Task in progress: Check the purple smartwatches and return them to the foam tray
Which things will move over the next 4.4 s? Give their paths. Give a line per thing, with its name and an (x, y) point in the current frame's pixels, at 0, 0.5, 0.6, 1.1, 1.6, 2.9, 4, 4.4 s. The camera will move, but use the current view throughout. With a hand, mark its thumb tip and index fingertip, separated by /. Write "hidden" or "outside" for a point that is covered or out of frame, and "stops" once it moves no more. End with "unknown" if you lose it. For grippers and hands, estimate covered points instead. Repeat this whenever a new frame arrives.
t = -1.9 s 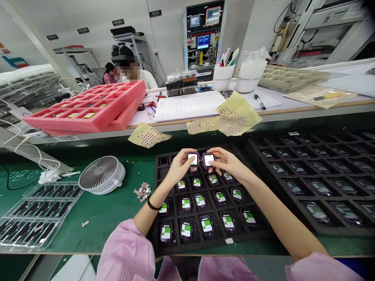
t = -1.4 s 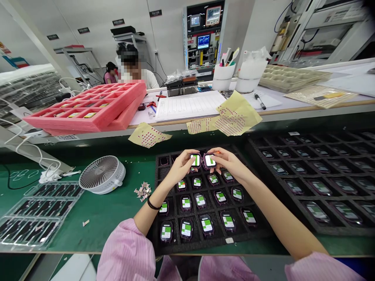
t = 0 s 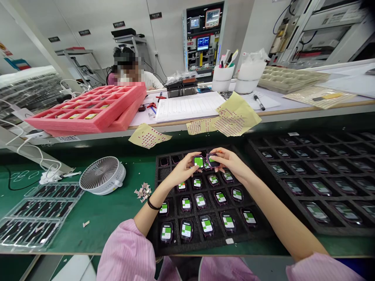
left hand: (201, 166)/(202, 154) (200, 158)/(199, 158) (200, 159)/(199, 158) (203, 168)/(200, 156) (203, 171)/(201, 155) (202, 169)/(198, 153) (201, 168)/(197, 150) (207, 172)/(205, 156)
right hand: (210, 156)/(210, 154) (209, 158)/(209, 154) (209, 158)/(208, 155) (211, 154)/(209, 153) (210, 155)/(208, 155) (209, 164)/(211, 153) (213, 151)/(213, 152) (211, 153)/(207, 156)

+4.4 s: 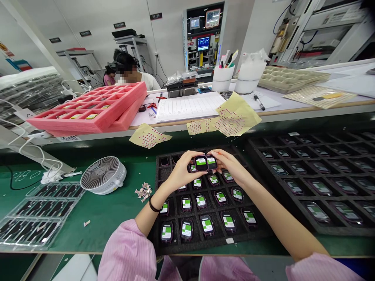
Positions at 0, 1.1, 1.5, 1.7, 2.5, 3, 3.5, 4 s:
purple smartwatch: (201, 163) (204, 171) stops
orange stick tool: hidden (218, 164) (216, 161) (221, 143) (256, 164) stops
left hand: (207, 172)/(205, 156) (207, 177)/(212, 161) stops
right hand: (211, 152)/(208, 156) (209, 171)/(202, 163) (210, 164)/(204, 158) (230, 150)/(221, 150) (284, 159)/(250, 165) (276, 161)/(248, 168) (247, 159)/(234, 167) (244, 161)/(229, 168)

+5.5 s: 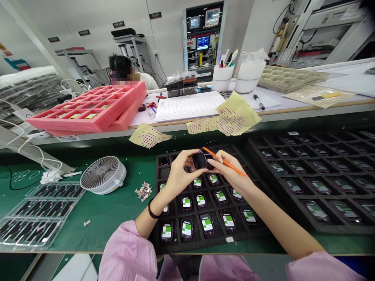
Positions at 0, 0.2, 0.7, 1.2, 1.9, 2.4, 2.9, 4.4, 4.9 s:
purple smartwatch: (199, 161) (192, 155) (207, 154) (204, 150) (202, 155) (202, 155) hidden hidden hidden
purple smartwatch: (209, 161) (209, 161) (231, 147) (231, 147) (227, 150) stops
purple smartwatch: hidden hidden (178, 169) (178, 170) (177, 171) (179, 158) (184, 163) (188, 163) (182, 164)
purple smartwatch: (194, 167) (194, 167) (194, 167) (194, 167) (191, 169) (190, 169) (197, 162) (200, 160) (202, 158)
orange stick tool: (225, 162) (227, 161) (240, 146) (235, 145) (196, 167) (193, 162) (212, 155) (216, 155) (216, 153)
left hand: (207, 170)/(200, 153) (201, 164)/(191, 147) (210, 161)/(209, 147) (206, 152)/(205, 149) (180, 176)/(178, 168) (185, 164)/(180, 154) (186, 158)/(189, 155) (192, 164)/(193, 155) (183, 176)/(190, 154)
right hand: (211, 159)/(222, 164) (211, 159)/(223, 164) (227, 144)/(237, 145) (226, 146)/(230, 147) (191, 164)/(192, 166) (191, 161)/(190, 163) (201, 160)/(199, 153) (204, 160)/(203, 154) (204, 165)/(203, 151)

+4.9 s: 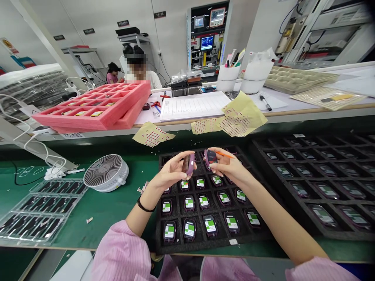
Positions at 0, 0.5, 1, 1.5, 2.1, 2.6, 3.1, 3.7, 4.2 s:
left hand: (188, 176)/(195, 154) (196, 164)/(194, 155) (193, 160)/(195, 154) (191, 158)/(195, 156) (196, 166)/(195, 154) (195, 161)/(197, 160) (199, 169)/(198, 161) (198, 162)/(195, 165) (196, 160)/(196, 163)
right hand: (209, 165)/(208, 151) (208, 162)/(206, 151) (209, 160)/(206, 153) (210, 158)/(207, 155) (207, 163)/(206, 152) (209, 157)/(208, 155) (206, 163)/(207, 155) (208, 159)/(207, 156) (209, 157)/(207, 155)

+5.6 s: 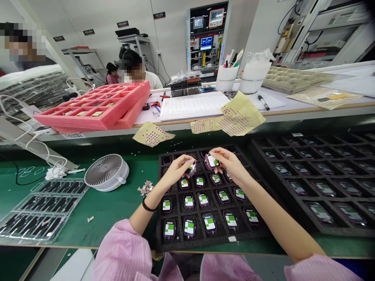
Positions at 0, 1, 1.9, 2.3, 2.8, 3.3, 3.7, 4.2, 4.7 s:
purple smartwatch: (191, 167) (191, 167) (191, 168) (191, 168) (191, 160) (195, 170) (197, 171) (200, 173) (195, 168)
purple smartwatch: (212, 161) (214, 159) (210, 159) (209, 156) (209, 159) (201, 167) (203, 171) (206, 173) (200, 166)
orange stick tool: hidden hidden hidden hidden hidden (209, 162) (211, 166) (214, 168) (245, 151)
left hand: (196, 160)/(195, 163) (195, 160)/(195, 163) (196, 160)/(195, 163) (196, 160)/(195, 163) (197, 169)/(194, 153) (198, 176)/(201, 163) (206, 179)/(205, 163) (207, 181)/(208, 166) (204, 178)/(200, 159)
right hand: (210, 154)/(209, 155) (210, 154)/(211, 153) (212, 153)/(209, 152) (210, 159)/(208, 151) (208, 156)/(206, 153) (199, 169)/(196, 160) (202, 173)/(196, 165) (202, 179)/(196, 166) (242, 148)/(224, 151)

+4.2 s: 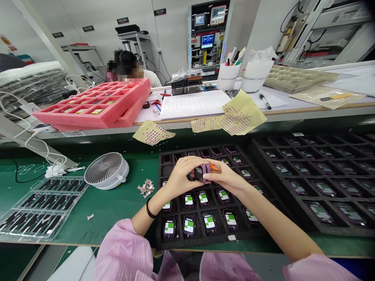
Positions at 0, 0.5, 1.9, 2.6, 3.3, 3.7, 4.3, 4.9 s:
purple smartwatch: (200, 173) (195, 167) (199, 171) (200, 169) (202, 169) (194, 160) (174, 159) (166, 171)
purple smartwatch: (207, 172) (201, 165) (205, 169) (205, 167) (208, 166) (208, 164) (203, 166) (188, 166)
orange stick tool: (215, 167) (247, 150) (248, 171) (233, 157) (222, 161) (223, 159) (215, 159) (192, 158)
left hand: (207, 180)/(209, 165) (204, 177)/(201, 158) (206, 179)/(205, 160) (206, 178)/(205, 160) (209, 182)/(206, 160) (202, 171)/(194, 154) (178, 166)/(175, 154) (159, 169)/(159, 166)
right hand: (202, 178)/(197, 166) (243, 147)/(225, 150) (237, 165)/(222, 173) (222, 160)/(224, 166) (206, 169)/(222, 168) (209, 163)/(222, 165) (202, 164)/(213, 164) (186, 166)/(190, 164)

